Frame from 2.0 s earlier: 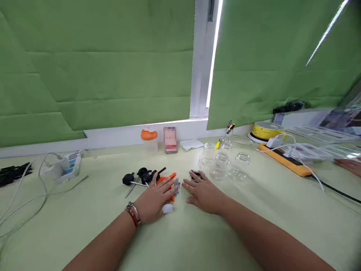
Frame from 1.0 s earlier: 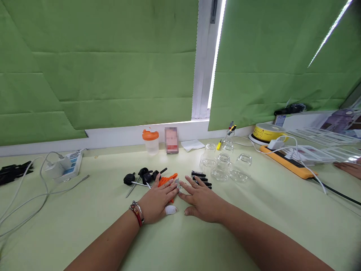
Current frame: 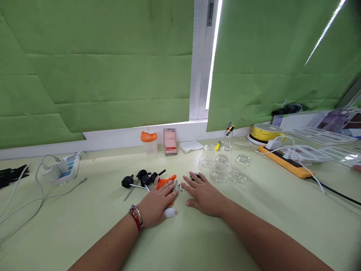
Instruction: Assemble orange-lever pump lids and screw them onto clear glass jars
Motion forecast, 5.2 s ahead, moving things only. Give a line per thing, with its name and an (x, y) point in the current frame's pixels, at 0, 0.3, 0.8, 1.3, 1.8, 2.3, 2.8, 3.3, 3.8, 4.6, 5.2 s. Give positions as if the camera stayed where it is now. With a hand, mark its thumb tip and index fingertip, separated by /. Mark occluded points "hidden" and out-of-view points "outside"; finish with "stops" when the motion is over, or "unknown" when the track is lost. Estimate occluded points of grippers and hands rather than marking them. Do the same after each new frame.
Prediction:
black pump head with metal tube: (153, 178) (153, 178) (153, 178) (153, 178) (154, 180) (156, 184) (156, 186) (150, 188) (160, 201) (150, 209) (152, 218)
left hand: (178, 213)/(182, 192) (179, 214)/(182, 195) (177, 209)/(182, 187) (173, 202)/(179, 185) (152, 184)/(155, 171) (150, 187)/(153, 173) (156, 184)/(160, 171) (144, 182)/(147, 182) (161, 203)/(157, 191) (163, 211)/(157, 209) (164, 220)/(158, 215)
right hand: (185, 203)/(180, 184) (181, 197)/(177, 182) (184, 198)/(180, 182) (187, 199)/(183, 181) unknown

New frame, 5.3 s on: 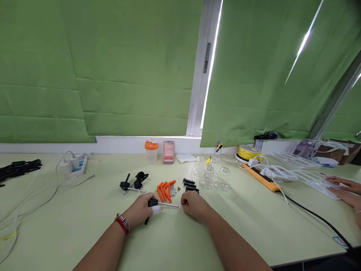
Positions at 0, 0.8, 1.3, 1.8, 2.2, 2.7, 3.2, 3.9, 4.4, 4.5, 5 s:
right hand: (187, 206)/(182, 207) (182, 199)/(182, 196) (182, 199)/(182, 198) (181, 197)/(182, 199) (181, 196)/(183, 202) (180, 193)/(183, 202) (180, 196)/(183, 198) (180, 196)/(182, 197) (180, 194)/(183, 201) stops

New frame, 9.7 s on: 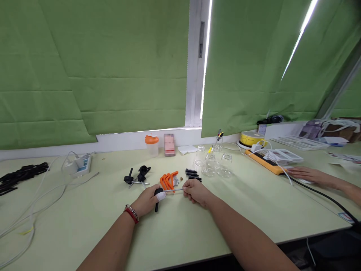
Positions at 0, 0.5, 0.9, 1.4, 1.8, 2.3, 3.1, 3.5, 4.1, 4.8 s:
black pump head with metal tube: (159, 192) (150, 184) (97, 189) (99, 192) stops
black pump head with metal tube: (141, 178) (141, 178) (141, 178) (141, 178) (143, 180) (147, 179) (151, 184) (153, 186) (157, 180) (159, 191)
left hand: (166, 192)/(164, 195) (156, 182)/(154, 181) (105, 184)/(98, 189) (119, 177)/(111, 176) (141, 182)/(143, 174) (139, 182)/(142, 180) (154, 183)/(155, 182) (154, 188)/(156, 182) (161, 180)/(150, 166) (168, 194)/(167, 189)
right hand: (183, 189)/(184, 191) (183, 187)/(181, 184) (183, 189)/(182, 185) (187, 181)/(184, 180) (185, 181)/(182, 181) (185, 185)/(184, 187) (185, 186)/(184, 188) (186, 187)/(184, 190) (175, 186)/(176, 190) (180, 186)/(179, 190)

